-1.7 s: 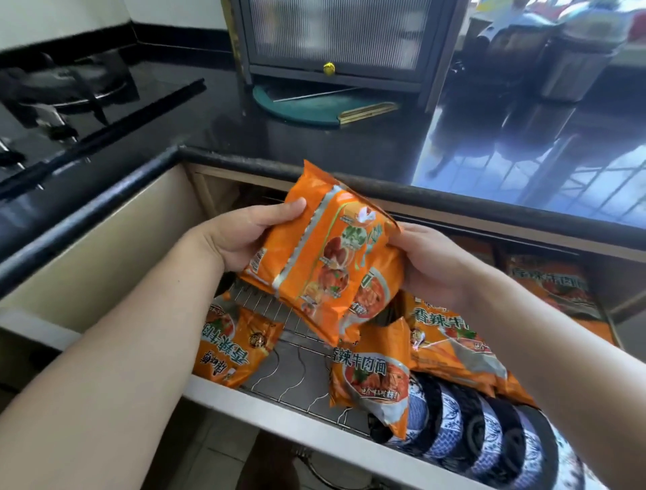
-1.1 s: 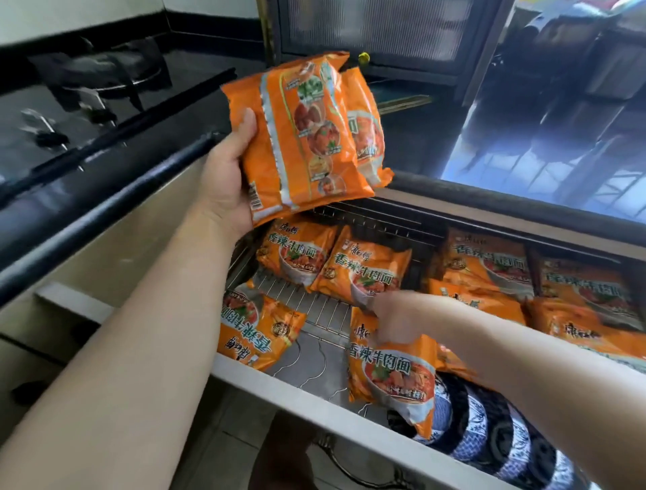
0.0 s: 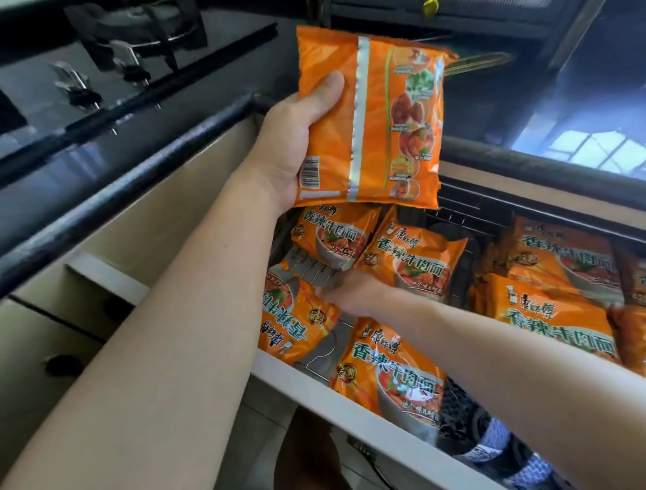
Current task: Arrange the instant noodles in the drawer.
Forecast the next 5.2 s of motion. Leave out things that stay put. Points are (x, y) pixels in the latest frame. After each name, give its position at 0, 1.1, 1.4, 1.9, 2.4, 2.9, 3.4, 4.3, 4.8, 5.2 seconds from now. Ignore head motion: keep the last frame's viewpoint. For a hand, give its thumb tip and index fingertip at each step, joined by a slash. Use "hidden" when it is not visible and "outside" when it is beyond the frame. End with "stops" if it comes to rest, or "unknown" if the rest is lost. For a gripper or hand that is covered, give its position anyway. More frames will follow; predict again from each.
orange instant noodle packet: (370, 121) (354, 102) (355, 101) (393, 142) (378, 137) (300, 86) (326, 100) (520, 214) (456, 288) (432, 257)
orange instant noodle packet: hidden hidden hidden hidden (505, 191) (348, 283) (302, 326) (319, 336) stops
orange instant noodle packet: (293, 318) (385, 331) (394, 330) (400, 376) stops
left hand: (342, 86)/(354, 102) (325, 70)/(337, 84) (325, 69)/(337, 84) (361, 98)/(382, 114) (352, 86)/(384, 105) (250, 61)/(279, 76) (288, 65)/(310, 82) (485, 268)/(512, 221) (471, 229)/(462, 241) (423, 206)/(424, 224)
right hand: (314, 291)/(334, 302) (412, 363)/(350, 282) (391, 354)/(354, 275) (431, 297)/(418, 278) (480, 201)/(465, 188) (367, 279)/(372, 270) (305, 317)/(313, 277) (543, 177)/(485, 201) (505, 274)/(457, 231) (492, 234)/(480, 234)

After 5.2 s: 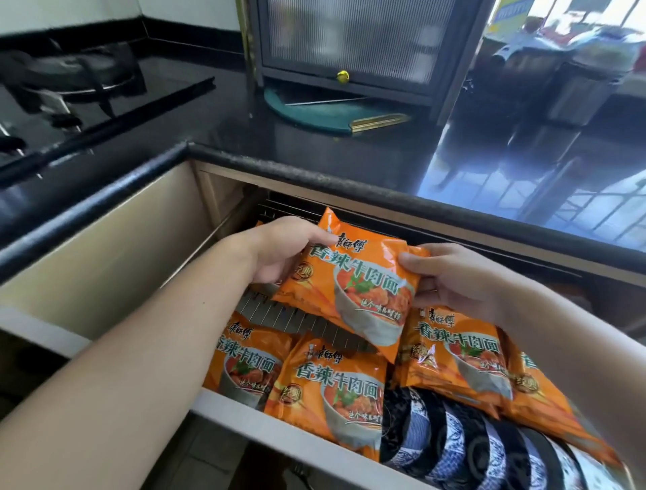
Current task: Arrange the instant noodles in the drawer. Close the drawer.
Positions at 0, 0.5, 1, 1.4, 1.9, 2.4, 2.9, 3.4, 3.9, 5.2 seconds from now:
orange instant noodle packet: (353, 283) (251, 334) (255, 352) (253, 358) (264, 333) (257, 327) (257, 327) (257, 327) (262, 329) (327, 413)
orange instant noodle packet: (331, 394) (331, 394) (331, 394) (331, 394) (331, 394) (331, 394) (332, 390) (339, 379) (330, 355) (437, 426)
kitchen drawer with wire rack: (348, 364) (348, 364) (348, 364) (348, 364) (348, 364) (348, 364) (348, 364) (348, 364) (348, 364) outside
left hand: (339, 240)/(344, 255) (265, 209)/(254, 210) (265, 214)/(257, 216) (267, 212)/(258, 214) (268, 212)/(262, 215) (277, 221)/(270, 227) (285, 238)/(277, 240) (290, 237)/(282, 240) (294, 295)/(281, 274) outside/(430, 462)
right hand: (395, 261)/(389, 261) (277, 312)/(275, 301) (228, 318)/(256, 288) (218, 347)/(250, 328) (239, 319)/(249, 307) (294, 382)/(281, 308) (305, 371)/(314, 339) (318, 369)/(321, 339) (340, 394)/(324, 315) outside

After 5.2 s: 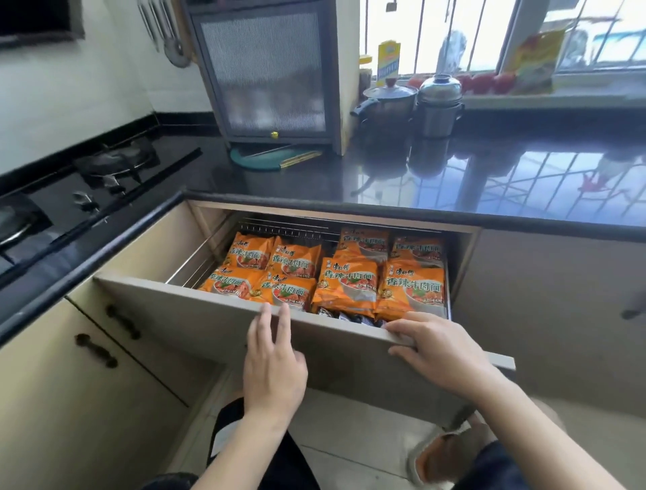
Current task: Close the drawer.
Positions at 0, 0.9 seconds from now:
kitchen drawer with wire rack: (308, 318) (318, 259)
left hand: (293, 353)/(281, 306) (374, 261)/(344, 250)
right hand: (388, 346)/(381, 324) (424, 258)/(445, 193)

